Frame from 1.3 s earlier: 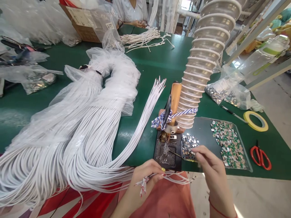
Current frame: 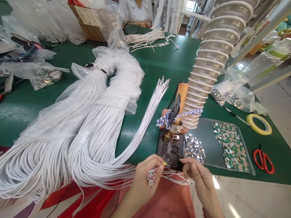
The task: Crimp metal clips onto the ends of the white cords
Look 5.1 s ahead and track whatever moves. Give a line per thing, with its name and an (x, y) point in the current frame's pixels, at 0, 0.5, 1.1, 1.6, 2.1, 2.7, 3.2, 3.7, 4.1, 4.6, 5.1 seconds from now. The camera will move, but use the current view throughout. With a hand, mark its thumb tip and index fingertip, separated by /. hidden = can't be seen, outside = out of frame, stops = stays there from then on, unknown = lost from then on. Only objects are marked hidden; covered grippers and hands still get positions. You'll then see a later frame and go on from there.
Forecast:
bunch of white cords: (151, 176) (152, 172) (154, 171) (154, 174) (155, 171) (153, 166) (152, 164) (152, 164) (152, 163) (150, 166) (147, 167)
small yellow tool: (165, 163) (164, 160) (165, 158) (164, 158) (164, 159) (163, 158) (164, 158) (163, 159) (163, 159) (163, 160) (163, 162)
small metal clip: (167, 166) (167, 162) (167, 161) (167, 160) (168, 162) (166, 161) (166, 160) (165, 161) (166, 161) (165, 162) (165, 163)
left hand: (162, 165)/(162, 175) (162, 161)/(163, 171) (162, 160)/(164, 169) (162, 161)/(164, 170) (162, 160)/(163, 170) (162, 157)/(162, 168) (162, 157)/(163, 167) (162, 158)/(162, 168) (163, 156)/(163, 167) (161, 158)/(162, 169) (162, 161)/(162, 172)
right hand: (190, 163)/(180, 163) (178, 165)/(175, 167) (172, 162)/(172, 169) (171, 161)/(171, 169) (173, 165)/(174, 173) (171, 164)/(172, 171) (170, 162)/(171, 170) (169, 162)/(170, 171) (169, 160)/(170, 169) (168, 164)/(169, 172) (167, 166)/(169, 174)

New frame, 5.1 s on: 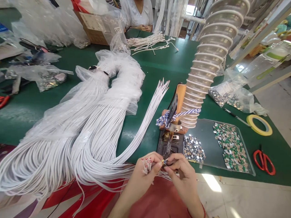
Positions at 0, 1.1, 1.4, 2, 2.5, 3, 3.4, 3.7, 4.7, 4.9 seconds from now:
bunch of white cords: (147, 166) (151, 189) (150, 185) (150, 181) (150, 186) (150, 188) (148, 186) (133, 173) (149, 173) (149, 174)
small yellow tool: (163, 162) (162, 205) (163, 205) (167, 205) (170, 204) (157, 210) (165, 202) (149, 191) (166, 166) (166, 168)
small metal clip: (165, 163) (172, 184) (177, 188) hidden hidden hidden hidden hidden hidden hidden
left hand: (162, 160)/(161, 171) (171, 189)/(167, 198) (170, 180)/(173, 191) (163, 170)/(166, 185) (164, 178)/(172, 196) (170, 188)/(169, 207) (171, 186)/(168, 192) (155, 172)/(154, 177) (167, 170)/(168, 176) (167, 169)/(169, 176)
right hand: (167, 166)/(169, 173) (174, 185)/(168, 179) (180, 183)/(176, 181) (162, 195)/(159, 197) (175, 192)/(175, 198) (171, 191)/(169, 194) (173, 191)/(173, 201) (195, 161)/(193, 166) (193, 144)/(193, 147) (194, 152)/(191, 150)

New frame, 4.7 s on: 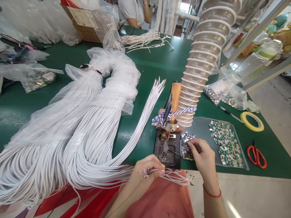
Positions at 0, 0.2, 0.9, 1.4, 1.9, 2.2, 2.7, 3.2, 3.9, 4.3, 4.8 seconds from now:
bunch of white cords: (146, 173) (146, 175) (146, 172) (147, 173) (148, 170) (150, 169) (147, 171) (148, 168) (149, 164) (147, 164) (146, 163)
small yellow tool: (163, 166) (163, 167) (163, 165) (163, 165) (162, 161) (162, 159) (161, 157) stops
small metal clip: (188, 143) (189, 145) (165, 168) (165, 167) (165, 163) (165, 160) (164, 159) stops
left hand: (164, 170)/(166, 175) (164, 169)/(166, 176) (160, 167)/(161, 175) (160, 167)/(162, 174) (158, 162)/(160, 170) (158, 160)/(160, 167) (157, 160)/(159, 167) (157, 160)/(158, 167) (157, 157)/(159, 166) stops
right hand: (190, 142)/(189, 146) (191, 151)/(187, 149) (167, 167)/(165, 169) (167, 166)/(165, 167) (179, 161)/(173, 164) (168, 161)/(170, 168) (167, 160)/(168, 166) (169, 162)/(169, 168) (167, 162)/(167, 167) stops

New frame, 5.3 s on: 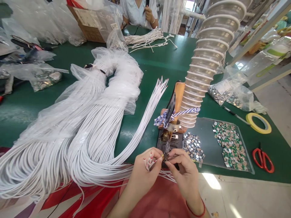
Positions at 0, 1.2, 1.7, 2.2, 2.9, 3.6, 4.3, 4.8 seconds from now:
bunch of white cords: (150, 163) (165, 195) (154, 195) (152, 198) (142, 174) (148, 169) stops
small yellow tool: (163, 156) hidden (166, 204) (164, 203) (162, 161) (164, 163) (164, 162) (164, 160)
small metal clip: hidden hidden hidden hidden (189, 151) (166, 166) (166, 165) (167, 162)
right hand: (168, 161)/(168, 166) (172, 190)/(168, 189) (175, 184)/(177, 196) (181, 183)/(180, 193) (191, 153)/(189, 154) (169, 166)/(167, 167) (168, 166)/(168, 167) (173, 163)/(174, 169)

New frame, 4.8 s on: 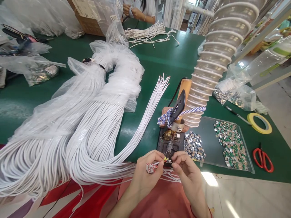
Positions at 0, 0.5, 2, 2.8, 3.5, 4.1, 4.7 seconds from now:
bunch of white cords: (151, 168) (151, 165) (151, 168) (150, 168) (150, 162) (151, 158) (149, 158)

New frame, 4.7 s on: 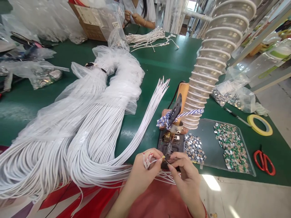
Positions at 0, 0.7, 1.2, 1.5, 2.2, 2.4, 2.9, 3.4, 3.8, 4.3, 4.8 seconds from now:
bunch of white cords: (148, 160) (148, 160) (149, 160) (147, 160) (149, 162) (150, 162) (150, 158) (151, 160) (150, 159) (149, 161) (150, 167)
small yellow tool: (163, 157) (163, 158) (164, 157) (163, 157) (163, 162) (164, 162) (164, 158) (164, 158) (164, 158) (164, 160) (164, 164)
right hand: (171, 164)/(170, 169) (169, 164)/(168, 168) (170, 162)/(168, 167) (170, 163)/(168, 168) (175, 166)/(175, 169) (175, 164)/(173, 165) (172, 164)/(171, 169) (170, 163)/(169, 167) (170, 163)/(169, 167) (169, 164)/(168, 169) (170, 170)/(168, 174)

